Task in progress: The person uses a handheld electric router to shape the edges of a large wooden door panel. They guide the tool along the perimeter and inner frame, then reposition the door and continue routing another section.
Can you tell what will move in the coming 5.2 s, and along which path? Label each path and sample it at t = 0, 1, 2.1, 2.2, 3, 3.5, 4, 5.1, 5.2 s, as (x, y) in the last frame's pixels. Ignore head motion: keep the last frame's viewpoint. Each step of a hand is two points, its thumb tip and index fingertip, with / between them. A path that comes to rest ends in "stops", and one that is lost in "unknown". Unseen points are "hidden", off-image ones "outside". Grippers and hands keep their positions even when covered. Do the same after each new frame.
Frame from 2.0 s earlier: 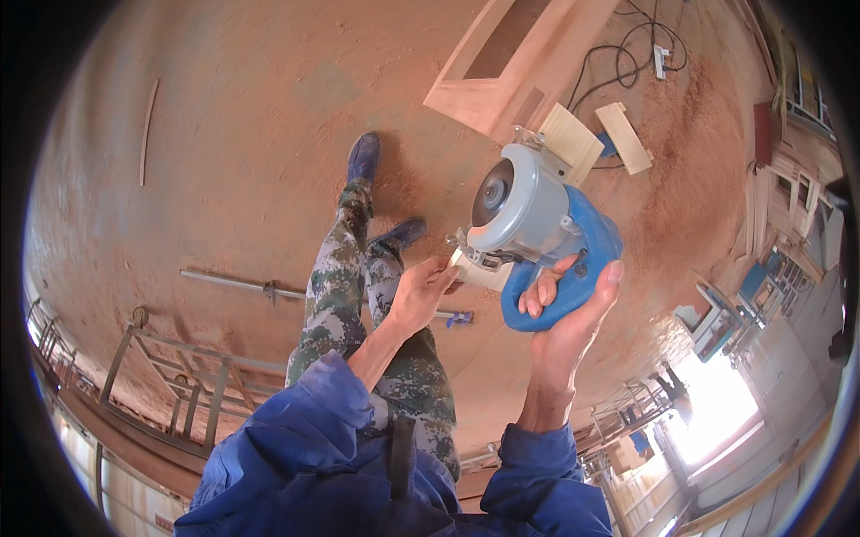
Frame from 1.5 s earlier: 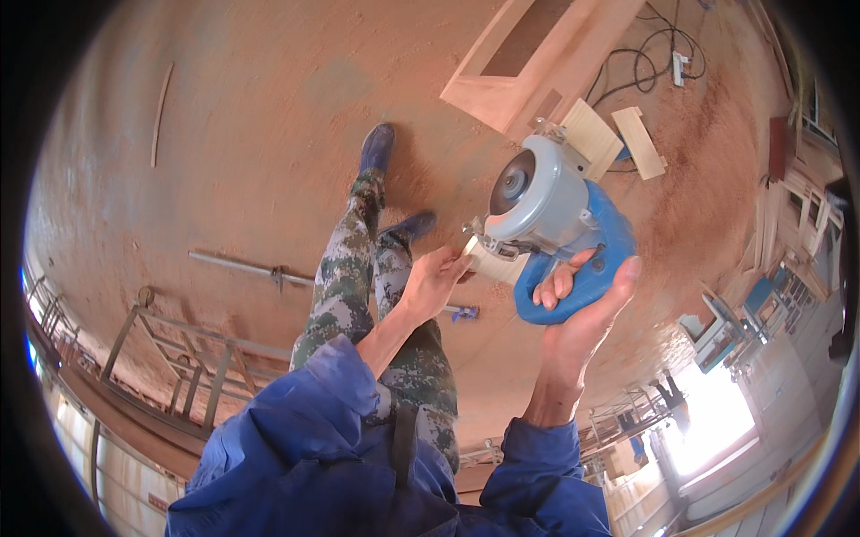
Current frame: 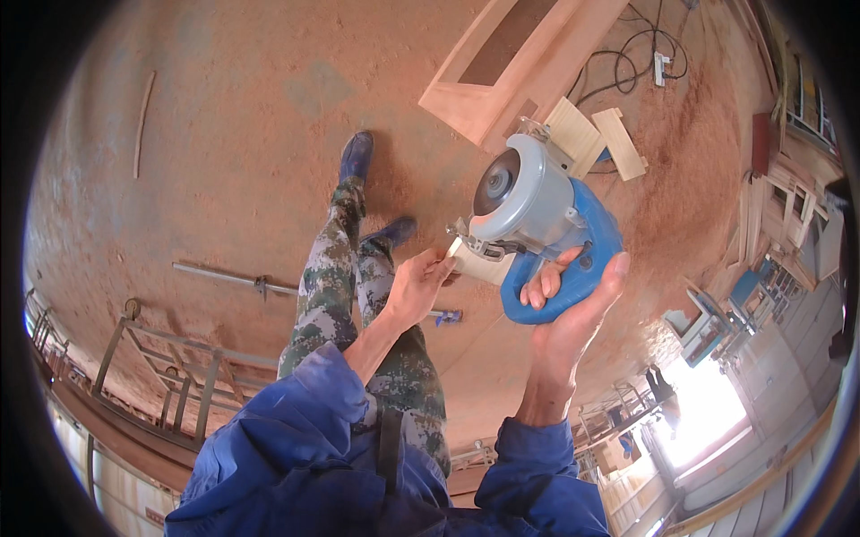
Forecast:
grey power saw with blue handle: (540, 217) (549, 205) (558, 189) (557, 189) (566, 177) (572, 170) (579, 161) (592, 144) (596, 141)
left hand: (450, 256)/(454, 258) (455, 250)/(460, 248) (464, 239)/(469, 240) (464, 238)/(469, 240) (477, 238)/(484, 249) (479, 231)/(486, 246) (485, 224)/(492, 238) (496, 205)/(501, 225) (497, 202)/(502, 223)
right hand: (626, 253)/(567, 255) (642, 247)/(575, 245) (658, 231)/(592, 228) (659, 230)/(593, 228) (670, 214)/(604, 213) (676, 206)/(608, 205) (685, 198)/(618, 196) (702, 172)/(636, 175) (705, 167)/(639, 170)

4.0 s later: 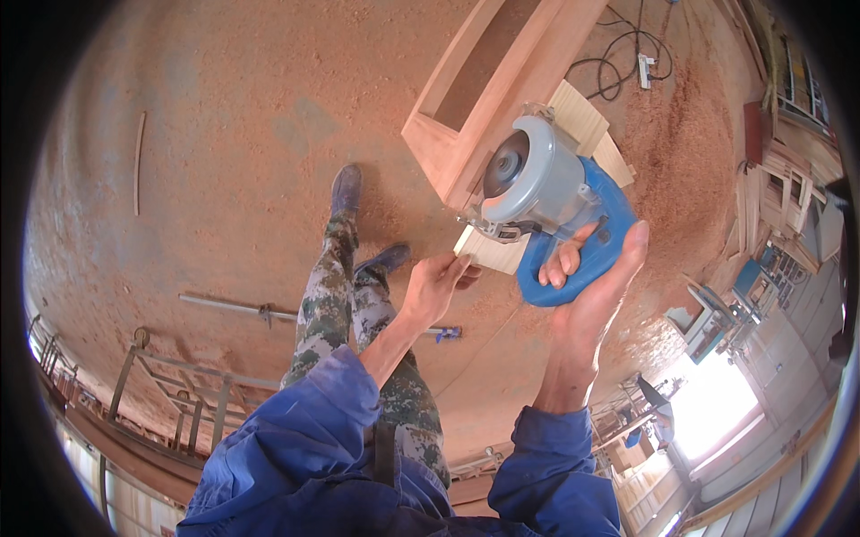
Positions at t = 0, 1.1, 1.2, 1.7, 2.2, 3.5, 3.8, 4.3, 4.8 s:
grey power saw with blue handle: (551, 193) (563, 176) (567, 173) (572, 159) (571, 156) (579, 136) stops
left hand: (467, 255)/(475, 268) (475, 239)/(483, 255) (476, 236)/(484, 253) (479, 219)/(478, 245) (477, 216)/(477, 253) (468, 212)/(427, 176) (470, 212)/(433, 176) (475, 207)/(434, 172) (473, 205)/(433, 172)
right hand: (654, 229)/(585, 232) (671, 202)/(602, 210) (674, 196)/(605, 205) (679, 180)/(609, 190) (676, 174)/(609, 186) (678, 166)/(613, 179) (685, 165)/(618, 174) (692, 167)/(623, 174) (694, 166)/(625, 174)

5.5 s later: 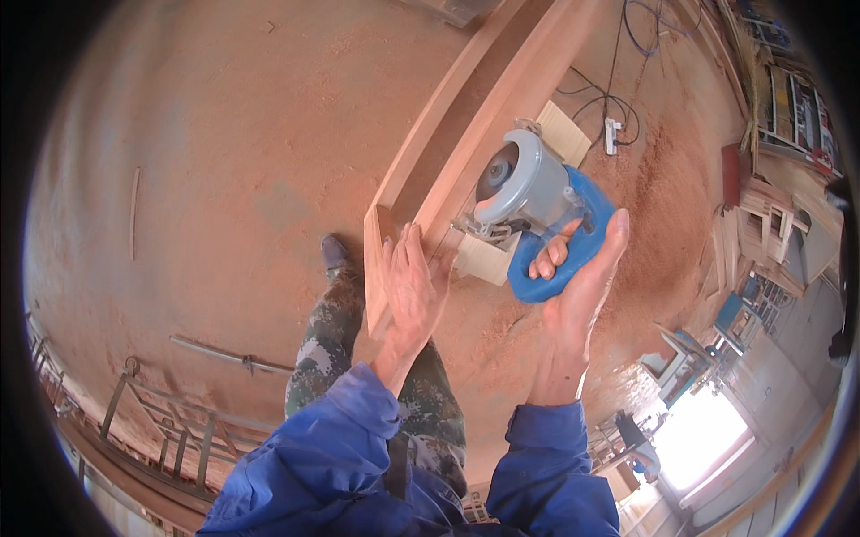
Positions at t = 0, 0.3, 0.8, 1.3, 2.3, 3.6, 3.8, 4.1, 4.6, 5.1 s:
left hand: (447, 256)/(415, 226) (447, 255)/(417, 225) (446, 263)/(407, 226) (445, 250)/(409, 215) (443, 254)/(398, 220) (444, 250)/(400, 215) (446, 249)/(402, 214) stops
right hand: (628, 218)/(573, 234) (632, 219)/(574, 234) (638, 217)/(575, 231) (640, 213)/(576, 227) (646, 207)/(580, 224) (653, 203)/(586, 222) (651, 202)/(586, 221) (651, 201)/(587, 221) (647, 198)/(584, 219) (645, 193)/(586, 218)

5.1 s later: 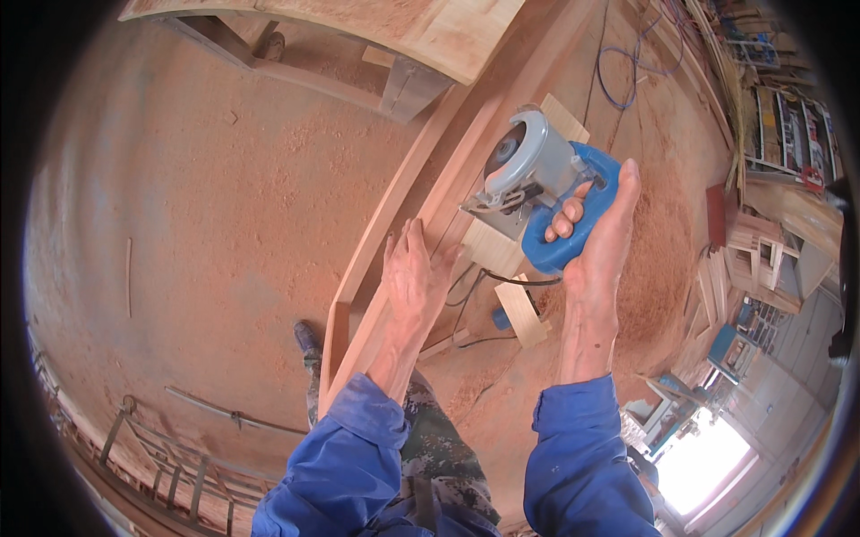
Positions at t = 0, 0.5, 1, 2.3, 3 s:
grey power saw with blue handle: (547, 170) (542, 173) (549, 171) (566, 129) (583, 100)
left hand: (455, 250)/(415, 221) (452, 250)/(411, 222) (445, 261)/(406, 225) (462, 224)/(417, 193) (484, 195)/(439, 170)
right hand: (638, 162)/(589, 193) (627, 161)/(581, 192) (629, 180)/(578, 203) (657, 134)/(603, 156) (666, 104)/(619, 125)

